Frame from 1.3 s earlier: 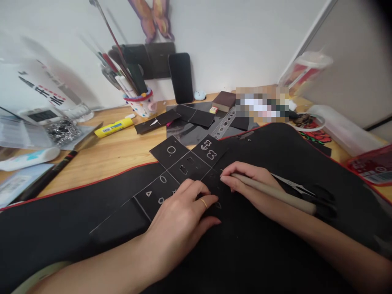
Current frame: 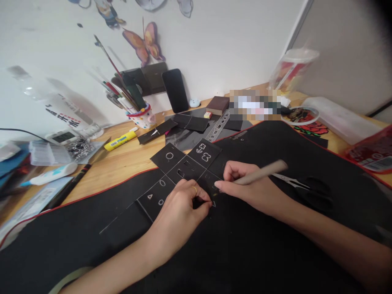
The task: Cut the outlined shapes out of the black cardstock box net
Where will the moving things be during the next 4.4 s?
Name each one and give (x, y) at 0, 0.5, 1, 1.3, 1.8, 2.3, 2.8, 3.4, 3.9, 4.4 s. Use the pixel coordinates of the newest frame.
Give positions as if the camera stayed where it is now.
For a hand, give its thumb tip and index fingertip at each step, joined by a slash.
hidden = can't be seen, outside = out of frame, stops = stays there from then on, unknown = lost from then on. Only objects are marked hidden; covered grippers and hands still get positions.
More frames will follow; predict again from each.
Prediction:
beige craft knife: (252, 176) (235, 168) (231, 168) (228, 167) (230, 167) (231, 166) (242, 172) (247, 176) (244, 176) (243, 177)
left hand: (204, 202)/(209, 205) (204, 201)/(209, 205) (204, 200)/(209, 206) (204, 201)/(207, 205) (204, 200)/(208, 206) (204, 201)/(208, 206) (202, 203)/(207, 205) (202, 203)/(207, 205) (204, 205)/(209, 204) (202, 208)/(209, 214)
right hand: (219, 183)/(229, 185) (211, 183)/(220, 186) (216, 181)/(221, 186) (212, 175)/(222, 186) (216, 178)/(225, 186) (217, 178)/(227, 186) (218, 182)/(229, 189) (221, 185)/(230, 193) stops

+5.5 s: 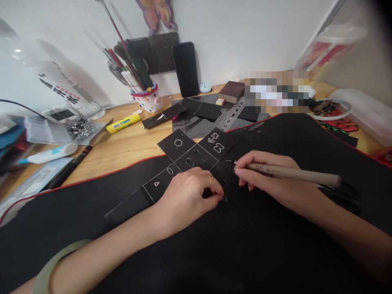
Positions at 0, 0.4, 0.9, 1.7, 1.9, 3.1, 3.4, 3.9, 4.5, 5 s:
black cardstock box net: (195, 159) (195, 159) (195, 159) (196, 162) (195, 163) (209, 169) (239, 213) (193, 185) (189, 232) (191, 218)
beige craft knife: (287, 173) (262, 196) (269, 186) (254, 180) (255, 180) (303, 152) (312, 151) (322, 146) (312, 150) (305, 160)
small black triangle cutout: (225, 198) (226, 198) hidden hidden hidden (156, 185) (156, 185) hidden hidden hidden
left hand: (218, 195)/(223, 198) (218, 192)/(222, 197) (165, 121)/(166, 124) unknown
right hand: (237, 170)/(237, 172) (238, 194)/(228, 184) (238, 183)/(233, 176) (234, 185)/(237, 166) (237, 183)/(238, 169) (263, 154)/(262, 146) (269, 156)/(266, 149) (293, 125)/(271, 125) (252, 154)/(255, 158) (243, 162)/(250, 163)

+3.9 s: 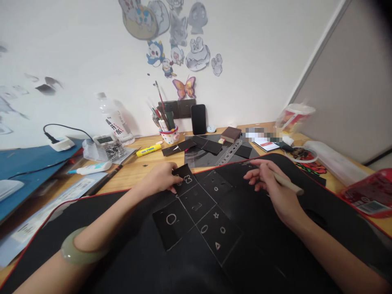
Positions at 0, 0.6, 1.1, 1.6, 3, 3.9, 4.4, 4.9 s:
black cardstock box net: (197, 204) (193, 238) (193, 231) (191, 215) (184, 197) stops
beige craft knife: (280, 180) (273, 181) (269, 187) (224, 169) (227, 166) (226, 169) (222, 168) (219, 168)
left hand: (186, 179)/(181, 177) (190, 185)/(187, 178) (186, 208)/(185, 199) (191, 183)/(195, 180) (205, 214)/(207, 202) stops
right hand: (262, 165)/(252, 164) (239, 181)/(242, 185) (234, 186)/(239, 188) (203, 178)/(211, 179) (205, 172)/(210, 174) (203, 180)/(209, 178) stops

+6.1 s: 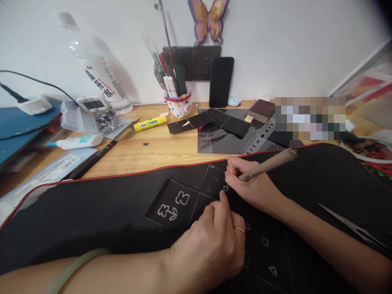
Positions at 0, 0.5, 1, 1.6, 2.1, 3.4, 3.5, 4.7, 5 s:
black cardstock box net: (202, 206) (202, 206) (202, 206) (212, 226) (221, 229) (255, 235) (256, 235) (232, 243) (252, 233)
beige craft knife: (263, 167) (267, 168) (269, 166) (256, 164) (255, 156) (257, 153) (257, 154) (224, 214) (243, 195)
left hand: (230, 225)/(229, 209) (231, 226)/(228, 210) (230, 226)/(229, 209) (216, 174)/(220, 173) (219, 175)/(220, 176) (218, 183)/(214, 184) (218, 184)/(215, 185) (310, 211)/(301, 202) (279, 169)/(275, 167)
right hand: (230, 175)/(241, 178) (232, 176)/(243, 179) (233, 176)/(243, 180) (230, 177)/(240, 179) (230, 178)/(239, 179) (229, 181)/(239, 182) (228, 182)/(239, 182) (230, 194)/(227, 201) (233, 186)/(239, 192)

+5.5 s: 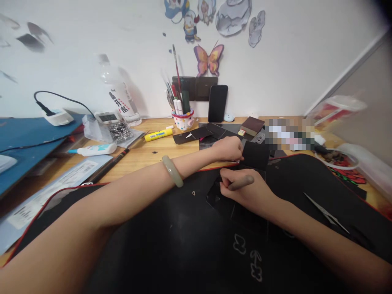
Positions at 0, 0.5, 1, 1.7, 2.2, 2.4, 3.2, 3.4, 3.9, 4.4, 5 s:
beige craft knife: (238, 184) (256, 175) (267, 174) (259, 175) (252, 172) (252, 170) (255, 176) (255, 175) (260, 172) (249, 180) (225, 155)
left hand: (242, 159)/(239, 159) (221, 181)/(223, 182) (223, 188)/(218, 183) (218, 190)/(209, 185) (218, 190)/(209, 187) (219, 190)/(210, 187) stops
right hand: (225, 183)/(232, 188) (227, 182)/(238, 186) (231, 175)/(242, 182) (226, 182)/(236, 184) (226, 186)/(233, 185) (225, 184)/(234, 184) (225, 184)/(235, 185) (226, 184)/(236, 184) (226, 180)/(238, 183) (234, 170)/(233, 169) (268, 152)/(265, 147)

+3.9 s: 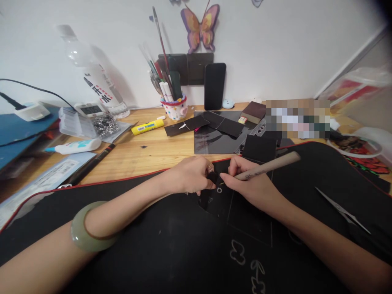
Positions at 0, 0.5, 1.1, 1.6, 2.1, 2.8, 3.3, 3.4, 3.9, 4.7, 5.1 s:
black cardstock box net: (250, 219) (260, 226) stops
beige craft knife: (265, 167) (251, 178) (221, 149) stops
dark green utility knife: hidden hidden hidden (316, 121) (314, 135) (309, 184) (290, 196) (292, 198) outside (296, 192) (309, 202)
left hand: (214, 187)/(207, 185) (215, 187)/(206, 184) (213, 186)/(209, 184) (223, 194)/(214, 179) (222, 175)/(213, 183) (226, 182)/(216, 184) (277, 182)/(263, 174) (269, 171)/(260, 177) (254, 178)/(250, 171) (219, 203)/(219, 192) (218, 200)/(216, 195)
right hand: (223, 177)/(237, 180) (233, 165)/(232, 163) (274, 141)/(270, 135) (317, 126)/(323, 121) unknown

